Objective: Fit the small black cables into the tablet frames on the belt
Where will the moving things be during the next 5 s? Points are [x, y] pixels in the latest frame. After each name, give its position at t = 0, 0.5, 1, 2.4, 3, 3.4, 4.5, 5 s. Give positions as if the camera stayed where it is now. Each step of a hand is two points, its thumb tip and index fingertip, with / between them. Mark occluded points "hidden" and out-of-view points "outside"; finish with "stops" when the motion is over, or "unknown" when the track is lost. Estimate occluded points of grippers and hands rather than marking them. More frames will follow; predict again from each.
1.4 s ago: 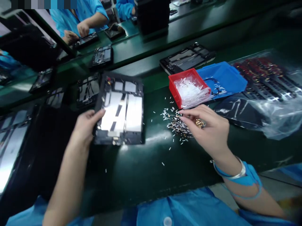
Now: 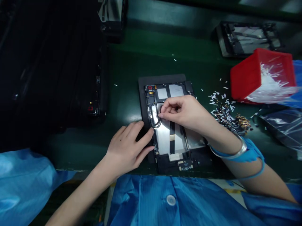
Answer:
black tablet frame with silver panel: [171, 126] [171, 126] [171, 126] [171, 126] [171, 126] [171, 126] [122, 15] [99, 13]
black tablet frame with silver panel: [250, 38] [250, 38] [250, 38] [250, 38] [250, 38] [250, 38] [250, 38] [182, 43]
small black cable: [156, 123] [156, 122] [157, 115] [157, 108] [154, 107] [156, 120] hidden hidden
left hand: [151, 143]/[152, 130] [155, 147]/[158, 128] [156, 148]/[159, 130] [159, 138]/[158, 116] [162, 139]/[159, 116] [149, 140]/[152, 117] [190, 20]/outside [206, 17]/[184, 19]
right hand: [159, 115]/[162, 117] [160, 113]/[162, 116] [161, 110]/[161, 113] [156, 100]/[156, 100] [156, 100]/[156, 101] [201, 116]/[199, 112] [268, 120]/[262, 121] [277, 119]/[275, 122]

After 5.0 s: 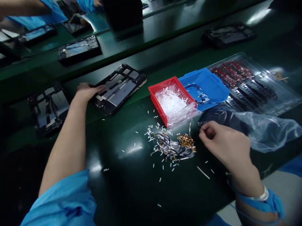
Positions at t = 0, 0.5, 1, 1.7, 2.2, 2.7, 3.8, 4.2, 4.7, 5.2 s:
black tablet frame with silver panel: [119, 89] [92, 108] outside [146, 220] stops
small black cable: hidden hidden hidden [150, 207] outside [127, 217] [115, 214] outside outside outside
left hand: [107, 84]/[97, 89] [71, 105]/[60, 102] outside outside/[140, 212] [137, 220]/[145, 219] [131, 212]/[146, 201] [124, 209]/[130, 211] outside outside outside
right hand: [202, 130]/[203, 133] [221, 133]/[220, 133] [204, 138]/[206, 133] [165, 200]/[167, 202] [139, 223]/outside [137, 216]/[132, 220] [162, 120]/[171, 120] [122, 220]/[122, 224] outside outside

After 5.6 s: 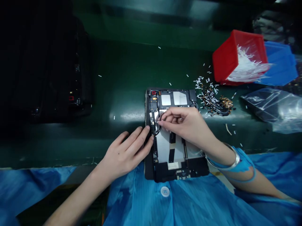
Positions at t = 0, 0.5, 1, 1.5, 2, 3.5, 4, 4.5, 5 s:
black tablet frame with silver panel: [176, 134] [176, 134] [176, 134] [176, 134] [176, 134] [180, 133] [173, 109] [165, 2] outside
small black cable: [158, 130] [161, 128] [161, 126] [161, 123] [160, 121] [163, 127] hidden hidden hidden
left hand: [140, 145]/[152, 138] [142, 145]/[153, 137] [155, 152]/[160, 135] [158, 154]/[161, 134] [160, 155]/[162, 136] [154, 135]/[165, 119] [162, 131]/[149, 95] [148, 16]/outside unknown
right hand: [157, 123]/[160, 124] [162, 116]/[164, 117] [161, 115]/[164, 118] [161, 114]/[164, 117] [160, 115]/[162, 116] [205, 113]/[203, 110] [229, 111]/[214, 106] [249, 98]/[241, 97] [254, 105]/[246, 105]

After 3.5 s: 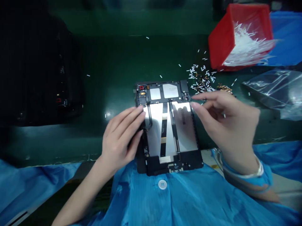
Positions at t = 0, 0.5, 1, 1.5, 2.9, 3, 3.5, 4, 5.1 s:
black tablet frame with silver panel: [167, 127] [154, 103] outside outside stops
small black cable: hidden hidden hidden hidden [215, 83] [199, 84] [200, 77] [201, 73] [254, 44]
left hand: [141, 131]/[150, 114] [142, 127]/[127, 91] [129, 4]/outside unknown
right hand: [192, 104]/[191, 101] [221, 100]/[206, 96] [250, 84]/[242, 83] [256, 91]/[248, 92] [231, 70]/[215, 77] [213, 77]/[201, 83] [258, 38]/[234, 48] [223, 63]/[215, 62] [255, 59]/[249, 51]

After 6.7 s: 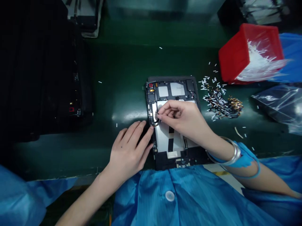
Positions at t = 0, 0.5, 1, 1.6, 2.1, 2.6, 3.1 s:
small black cable: [156, 121] [157, 121] [158, 119] [159, 113] [160, 111] [160, 120] [160, 107]
left hand: [148, 142]/[153, 128] [150, 142]/[151, 128] [155, 143]/[156, 126] [159, 144]/[159, 128] [161, 140]/[161, 121] [156, 140]/[160, 118] [163, 143]/[163, 120]
right hand: [159, 117]/[158, 117] [160, 113]/[161, 114] [162, 111]/[162, 113] [162, 107]/[162, 110] [162, 104]/[161, 105] [202, 112]/[199, 112] [160, 97]/[160, 100]

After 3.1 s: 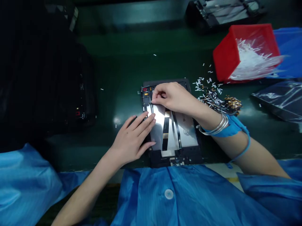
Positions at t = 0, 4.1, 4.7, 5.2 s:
black tablet frame with silver panel: [226, 13] hidden hidden [211, 42]
right hand: [154, 100]/[153, 103] outside outside outside

